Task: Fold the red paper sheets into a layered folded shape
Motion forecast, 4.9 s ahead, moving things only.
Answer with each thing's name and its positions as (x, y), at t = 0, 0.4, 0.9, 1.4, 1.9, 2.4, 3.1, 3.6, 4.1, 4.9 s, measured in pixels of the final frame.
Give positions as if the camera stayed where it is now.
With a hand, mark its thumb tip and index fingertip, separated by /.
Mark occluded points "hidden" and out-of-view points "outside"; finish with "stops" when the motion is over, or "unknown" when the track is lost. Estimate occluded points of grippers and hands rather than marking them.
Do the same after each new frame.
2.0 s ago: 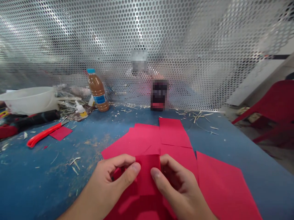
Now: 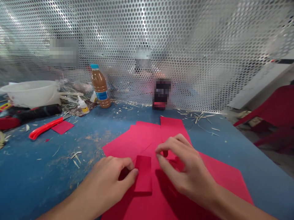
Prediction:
left hand: (135, 170)/(127, 183) (133, 169)/(125, 182) (133, 169)/(126, 183) (132, 170)/(125, 181) (146, 191)/(144, 197) (155, 210)/(154, 205) (156, 209)/(156, 205) (151, 209)/(158, 209) (148, 196)/(156, 186) outside
right hand: (161, 153)/(158, 157) (151, 166)/(156, 172) (150, 171)/(151, 174) (151, 188)/(148, 174) (155, 181)/(155, 179) (153, 178)/(155, 182) (155, 159)/(154, 165) (156, 166)/(152, 169) (164, 173)/(150, 169) (165, 174)/(151, 170)

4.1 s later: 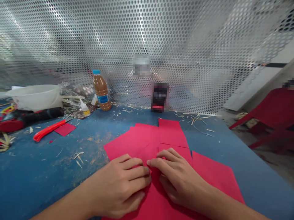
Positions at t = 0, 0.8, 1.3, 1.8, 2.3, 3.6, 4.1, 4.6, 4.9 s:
left hand: (146, 191)/(154, 182) (157, 213)/(158, 215) (144, 189)/(153, 185) (140, 189)/(153, 183) (143, 174)/(150, 161) (144, 177)/(149, 170) (145, 177)/(147, 173) (142, 169)/(148, 156) (142, 170)/(141, 159)
right hand: (161, 170)/(148, 167) (162, 172)/(149, 168) (161, 171)/(148, 168) (157, 196)/(149, 196) (161, 198)/(155, 203) (159, 198)/(160, 206) (162, 199)/(163, 206) (161, 200)/(157, 205) (163, 186)/(149, 183)

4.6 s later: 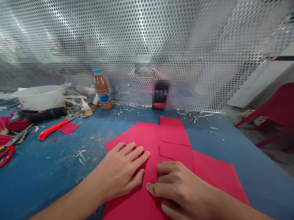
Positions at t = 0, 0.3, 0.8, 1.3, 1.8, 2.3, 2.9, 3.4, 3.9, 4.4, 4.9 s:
small red paper sheet: (144, 172) (144, 171) (145, 171) (145, 167) (146, 168) (140, 174) (146, 153) (141, 166) (143, 165) (147, 166) (151, 157)
left hand: (143, 167)/(150, 154) (143, 168)/(142, 157) (137, 155)/(139, 153) (136, 167)/(146, 151) (140, 170)/(148, 162) (139, 154)/(144, 150) (145, 171)/(150, 151) (143, 166)/(143, 163) (146, 167)/(149, 166) (144, 166)/(147, 169) (126, 145)/(129, 146)
right hand: (163, 198)/(159, 203) (165, 184)/(151, 181) (147, 192)/(144, 163) (155, 168)/(153, 169) (155, 168)/(151, 164) (151, 168)/(147, 158) (151, 164)/(152, 171) (151, 168)/(150, 161) (155, 163)/(154, 164) (155, 165)/(154, 171) (163, 153)/(165, 160)

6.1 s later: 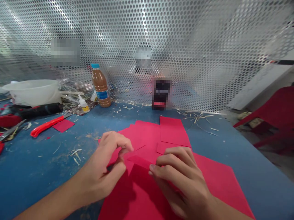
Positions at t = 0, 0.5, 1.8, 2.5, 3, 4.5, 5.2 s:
small red paper sheet: (140, 162) (147, 176) (144, 175) (146, 181) (139, 165) (148, 165) (146, 160)
left hand: (119, 156)/(131, 154) (131, 183)/(147, 184) (123, 177)/(143, 172) (129, 185)/(151, 189) (121, 158)/(132, 157) (142, 171)/(142, 155) (137, 160)/(138, 149)
right hand: (161, 173)/(153, 178) (160, 185)/(147, 187) (161, 177)/(153, 184) (160, 183)/(150, 191) (161, 173)/(154, 181) (154, 161)/(164, 174) (152, 164)/(150, 162)

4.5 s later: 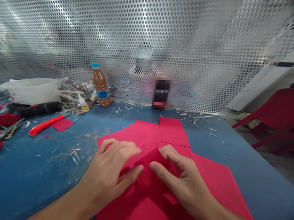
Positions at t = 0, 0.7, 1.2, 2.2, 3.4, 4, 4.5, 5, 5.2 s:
small red paper sheet: (147, 165) (145, 159) (146, 164) (146, 166) (148, 175) (143, 183) (143, 170) stops
left hand: (141, 170)/(141, 155) (136, 160)/(137, 149) (136, 163)/(143, 166) (137, 161)/(140, 169) (141, 173)/(146, 165) (138, 165)/(140, 165) (143, 177)/(140, 156) (140, 171)/(141, 161) (140, 173)/(140, 163)
right hand: (153, 161)/(163, 174) (151, 164)/(149, 162) (156, 163)/(160, 149) (154, 161)/(156, 166) (146, 178)/(155, 184) (150, 173)/(146, 166) (148, 170)/(146, 161) (151, 178)/(147, 164) (150, 179)/(147, 161)

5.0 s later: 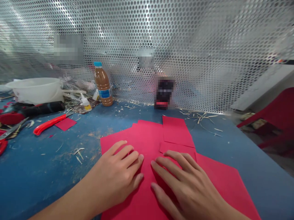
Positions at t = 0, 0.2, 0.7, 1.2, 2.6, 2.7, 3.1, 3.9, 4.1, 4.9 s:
small red paper sheet: (147, 171) (146, 169) (148, 172) (148, 172) (152, 164) (152, 164) (155, 166) stops
small torn red paper piece: hidden hidden hidden hidden (135, 170) (135, 171) (135, 173) (92, 134) stops
left hand: (144, 171)/(145, 161) (144, 173)/(144, 163) (146, 176)/(145, 166) (148, 175)/(145, 165) (142, 188)/(144, 166) (142, 188)/(145, 166) (144, 192)/(143, 189) (147, 198)/(147, 171) (117, 138)/(119, 132) (72, 110)/(74, 112)
right hand: (156, 178)/(151, 164) (155, 179)/(151, 161) (156, 180)/(151, 161) (157, 179)/(151, 162) (161, 180)/(152, 157) (160, 180)/(152, 158) (162, 180)/(152, 156) (165, 169)/(152, 158) stops

